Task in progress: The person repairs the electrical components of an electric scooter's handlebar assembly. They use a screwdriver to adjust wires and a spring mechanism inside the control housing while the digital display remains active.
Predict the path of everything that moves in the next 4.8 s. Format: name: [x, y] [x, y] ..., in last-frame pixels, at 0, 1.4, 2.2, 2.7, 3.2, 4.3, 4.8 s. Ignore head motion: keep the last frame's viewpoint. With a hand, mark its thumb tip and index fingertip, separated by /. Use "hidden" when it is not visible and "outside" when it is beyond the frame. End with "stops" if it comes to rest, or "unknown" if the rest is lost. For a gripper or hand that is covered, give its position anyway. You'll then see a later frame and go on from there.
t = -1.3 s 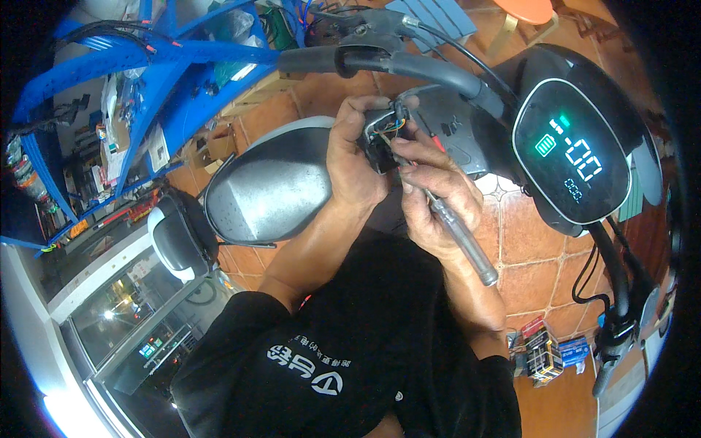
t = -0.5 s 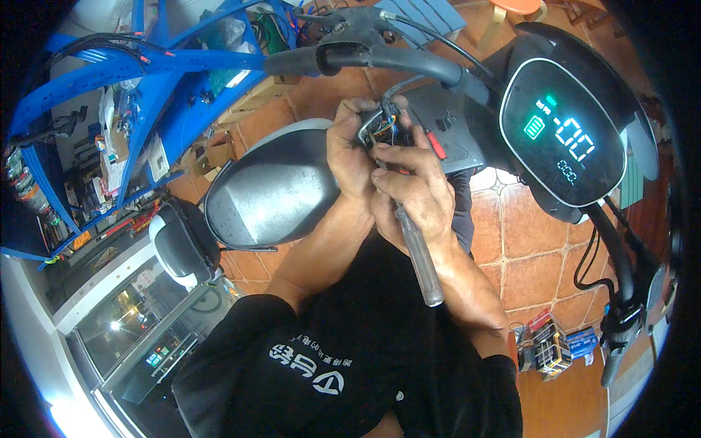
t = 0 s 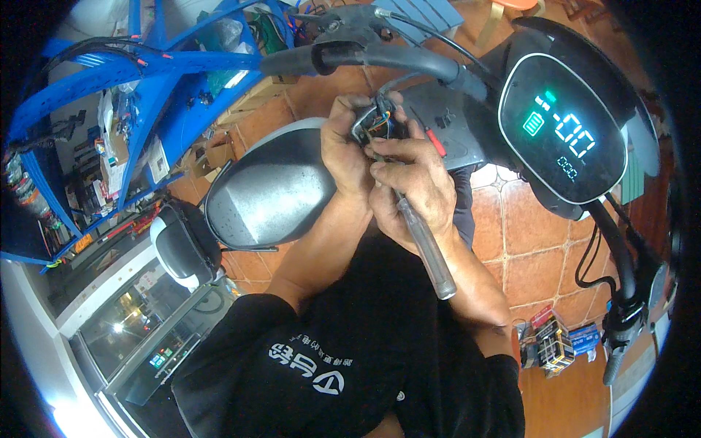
black handlebar switch housing with coloured wires: [376, 125] [370, 115] [369, 116] [373, 118] [373, 118] [370, 131] [360, 132]
clear-handled screwdriver: [411, 217] [405, 206] [462, 176] [452, 194] [450, 193] [414, 219] [407, 216]
left hand: [334, 106]/[365, 102] [338, 98]/[364, 93] [320, 91]/[367, 83] [323, 94]/[369, 88] [324, 92]/[371, 88] [316, 102]/[370, 99] [305, 108]/[366, 99]
right hand: [364, 186]/[374, 174] [374, 157]/[378, 159] [407, 155]/[411, 145] [402, 159]/[410, 153] [400, 159]/[407, 154] [378, 178]/[388, 179] [378, 180]/[382, 177]

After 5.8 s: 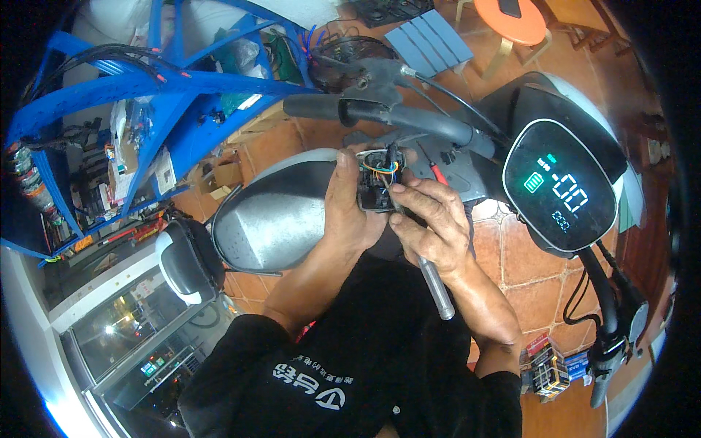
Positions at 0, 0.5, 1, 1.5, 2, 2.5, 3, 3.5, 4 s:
clear-handled screwdriver: [421, 254] [460, 236] [467, 239] [462, 243] [466, 242] [471, 245] [441, 267] [422, 273] [422, 278]
left hand: [330, 154]/[384, 150] [351, 155]/[395, 153] [345, 155]/[392, 155] [348, 160]/[383, 157] [350, 159]/[385, 154] [350, 164]/[387, 157] [349, 169]/[382, 160] [354, 176]/[384, 162] [350, 189]/[384, 160]
right hand: [392, 220]/[398, 217] [416, 212]/[424, 206] [424, 215]/[438, 213] [420, 215]/[432, 212] [422, 213]/[436, 210] [424, 218]/[439, 214] [403, 230]/[414, 223] [398, 229]/[408, 230] [394, 236]/[404, 232]

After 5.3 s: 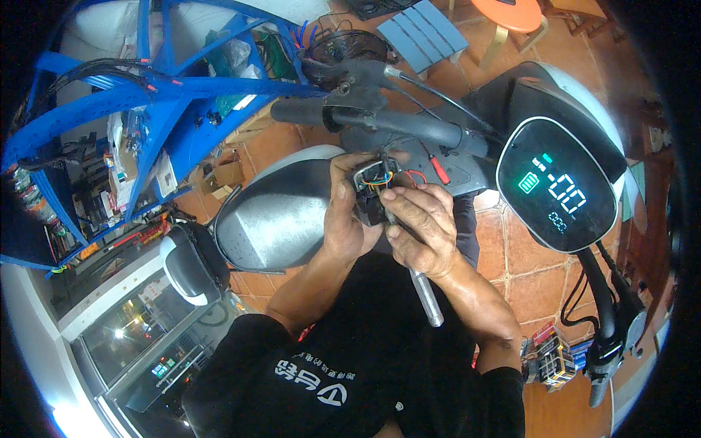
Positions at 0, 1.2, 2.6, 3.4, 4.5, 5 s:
black handlebar switch housing with coloured wires: [373, 188] [368, 170] [352, 168] [358, 170] [393, 201] [391, 203]
clear-handled screwdriver: [409, 263] [366, 254] [360, 255] [376, 271] [415, 269] [418, 267]
left hand: [335, 186]/[369, 159] [365, 178]/[384, 152] [355, 178]/[365, 147] [354, 171]/[373, 161] [353, 192]/[383, 165] [352, 197]/[379, 167]
right hand: [383, 227]/[390, 228] [379, 223]/[371, 210] [396, 210]/[385, 201] [369, 254]/[372, 246] [403, 258]/[398, 251] [400, 259]/[400, 255]

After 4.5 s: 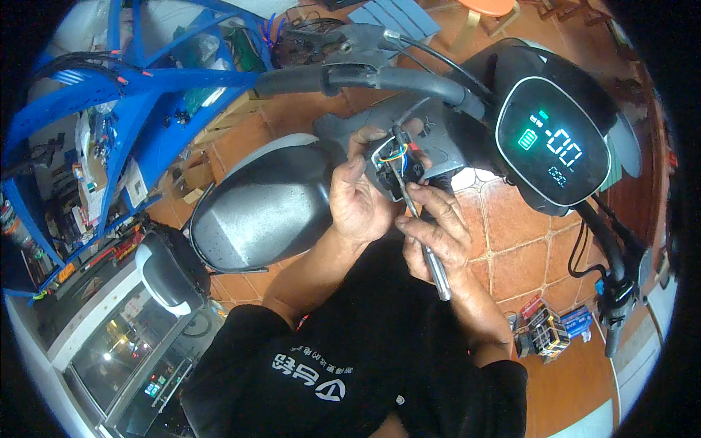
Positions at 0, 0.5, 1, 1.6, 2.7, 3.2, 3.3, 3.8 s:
black handlebar switch housing with coloured wires: [395, 165] [399, 162] [403, 160] [399, 163] [384, 151] [387, 153] stops
clear-handled screwdriver: [422, 238] [427, 232] [427, 229] [425, 235] [416, 224] [427, 220] [428, 219] [466, 208]
left hand: [352, 159]/[383, 130] [352, 164]/[379, 131] [347, 164]/[376, 132] [344, 153]/[378, 127] [334, 134]/[370, 113] [339, 131]/[373, 113] [336, 131]/[373, 113] [322, 123]/[394, 132]
right hand: [407, 228]/[403, 220] [405, 228]/[405, 224] [403, 229]/[403, 221] [408, 223]/[402, 219] [395, 263]/[404, 211] [420, 258]/[417, 217] [423, 260]/[419, 215] [504, 228]/[467, 191]

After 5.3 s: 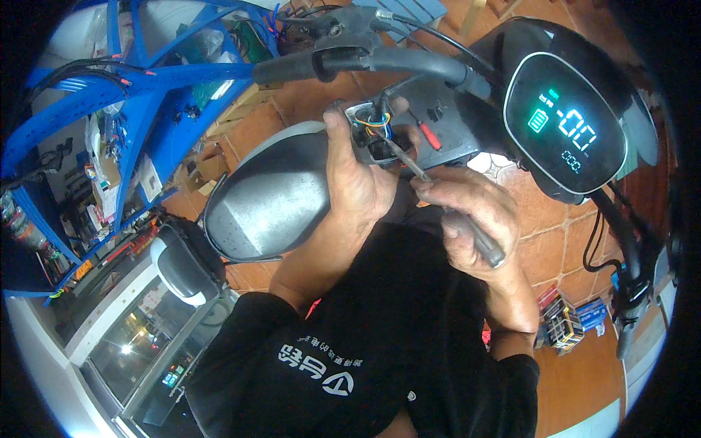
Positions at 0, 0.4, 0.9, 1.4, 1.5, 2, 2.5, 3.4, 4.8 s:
black handlebar switch housing with coloured wires: [377, 131] [381, 124] [394, 111] [384, 90] stops
clear-handled screwdriver: [449, 203] [424, 186] [425, 161] [411, 147] stops
left hand: [313, 117]/[382, 100] [330, 105]/[389, 96] [347, 96]/[406, 87] [353, 144]/[382, 136] [371, 189]/[384, 189] [400, 316]/[403, 313] [398, 333]/[398, 331] [368, 313]/[365, 313] [343, 85]/[369, 75]
right hand: [432, 221]/[429, 190] [412, 228]/[424, 165] [438, 182]/[455, 134] [469, 190]/[463, 160] [468, 187]/[462, 162] [365, 213]/[361, 209] [310, 336]/[310, 334] [360, 367]/[361, 366] [464, 327]/[467, 316]

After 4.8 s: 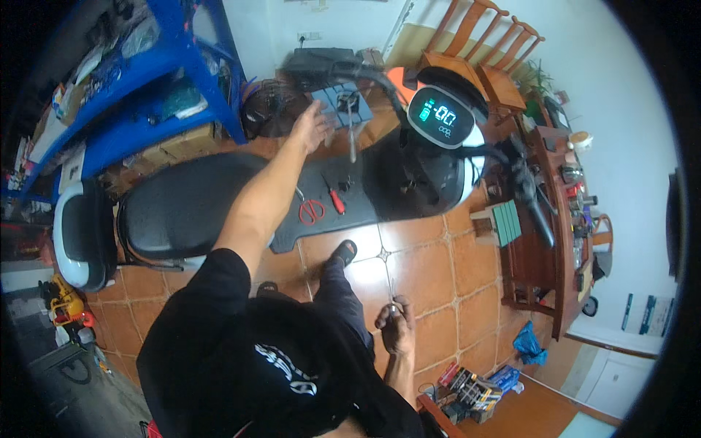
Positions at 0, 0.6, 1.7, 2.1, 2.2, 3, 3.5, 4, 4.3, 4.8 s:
black handlebar switch housing with coloured wires: [347, 104] [350, 120] [363, 125] [364, 121] [364, 121] [360, 129] [363, 118] [363, 115] [363, 113] [361, 110]
clear-handled screwdriver: [352, 138] [352, 138] [384, 159] hidden hidden hidden hidden hidden hidden hidden
small dark-handled screwdriver: [394, 311] [434, 209] [401, 146] [422, 220] [405, 220] [383, 202] [381, 132] [371, 121] [364, 121] [360, 123]
left hand: [316, 107]/[328, 112] [326, 103]/[357, 111] [348, 103]/[372, 115] [350, 104]/[375, 111] [347, 104]/[374, 112] [345, 113]/[367, 119] [341, 101]/[367, 107] [342, 98]/[366, 107] [343, 98]/[366, 108] [340, 95]/[360, 104]
right hand: [394, 312]/[395, 301] [431, 214]/[432, 206] [392, 142]/[392, 124] [412, 211]/[410, 211] [400, 211]/[397, 214] [381, 202]/[379, 200] [382, 138]/[382, 124] [375, 130]/[374, 120] [375, 132]/[372, 122] [365, 136]/[365, 123]

